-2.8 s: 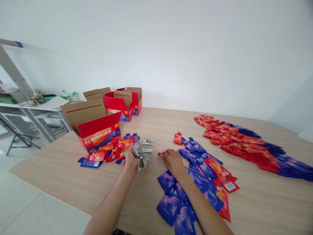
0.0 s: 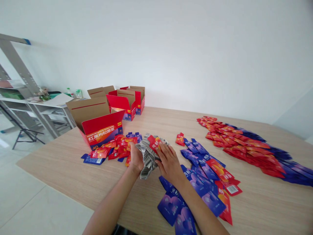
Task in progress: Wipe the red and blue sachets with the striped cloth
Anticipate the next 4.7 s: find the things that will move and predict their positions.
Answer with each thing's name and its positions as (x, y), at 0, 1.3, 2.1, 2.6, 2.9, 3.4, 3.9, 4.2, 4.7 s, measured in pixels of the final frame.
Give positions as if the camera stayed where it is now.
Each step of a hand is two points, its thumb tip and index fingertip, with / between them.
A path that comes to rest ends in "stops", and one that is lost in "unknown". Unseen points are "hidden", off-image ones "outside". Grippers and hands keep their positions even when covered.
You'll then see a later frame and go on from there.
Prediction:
striped cloth: (148, 159) (148, 158) (152, 164) (149, 153) (152, 158) (153, 162) (155, 168) (157, 171) (151, 163)
red sachet: (156, 145) (152, 153) (154, 155) (152, 156) (162, 153) (163, 148) (162, 149) (164, 147) (158, 150)
left hand: (134, 138)/(154, 135) (136, 140)/(156, 139) (145, 142)/(163, 146) (134, 137)/(152, 139) (139, 138)/(156, 142) (141, 139)/(159, 142) (146, 143)/(163, 148) (149, 144)/(167, 150) (138, 139)/(158, 142)
right hand: (157, 160)/(155, 148) (152, 168)/(150, 154) (152, 173)/(149, 151) (156, 169)/(147, 155) (161, 159)/(158, 146) (166, 153)/(164, 147) (165, 153)/(163, 148) (166, 152)/(168, 145) (162, 156)/(159, 151)

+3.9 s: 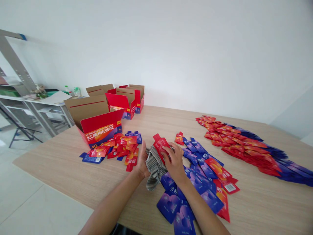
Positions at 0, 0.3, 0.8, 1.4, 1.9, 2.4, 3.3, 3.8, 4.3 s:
striped cloth: (154, 167) (156, 169) (151, 162) (154, 165) (146, 146) (148, 144) (154, 162) (154, 157) (148, 154)
red sachet: (162, 148) (163, 146) (157, 149) (152, 150) (149, 152) (151, 151) (159, 144) (147, 142) (139, 142)
left hand: (145, 141)/(162, 147) (149, 143)/(166, 149) (138, 138)/(158, 141) (141, 142)/(157, 149) (136, 136)/(146, 136) (146, 141)/(149, 139) (152, 143)/(157, 143) (150, 143)/(156, 142) (141, 142)/(145, 139)
right hand: (165, 152)/(162, 147) (165, 151)/(167, 144) (162, 155)/(159, 149) (153, 161)/(151, 150) (152, 161)/(149, 154) (153, 160)/(152, 150) (161, 153)/(163, 144) (164, 150)/(168, 141) (183, 152)/(185, 147)

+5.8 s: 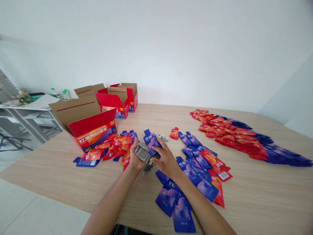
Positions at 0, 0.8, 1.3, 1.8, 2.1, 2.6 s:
striped cloth: (144, 155) (150, 157) (155, 150) (149, 151) (140, 146) (140, 152)
blue sachet: (153, 144) (162, 146) (169, 146) (166, 146) (157, 148) (157, 151)
left hand: (138, 138)/(145, 142) (136, 139)/(155, 142) (152, 145)/(156, 152) (151, 146)/(157, 144) (146, 141)/(156, 140) (149, 145)/(156, 142)
right hand: (151, 157)/(151, 148) (157, 147)/(163, 146) (170, 139)/(167, 141) (168, 139)/(167, 140) (159, 144)/(162, 146) (159, 144)/(161, 145)

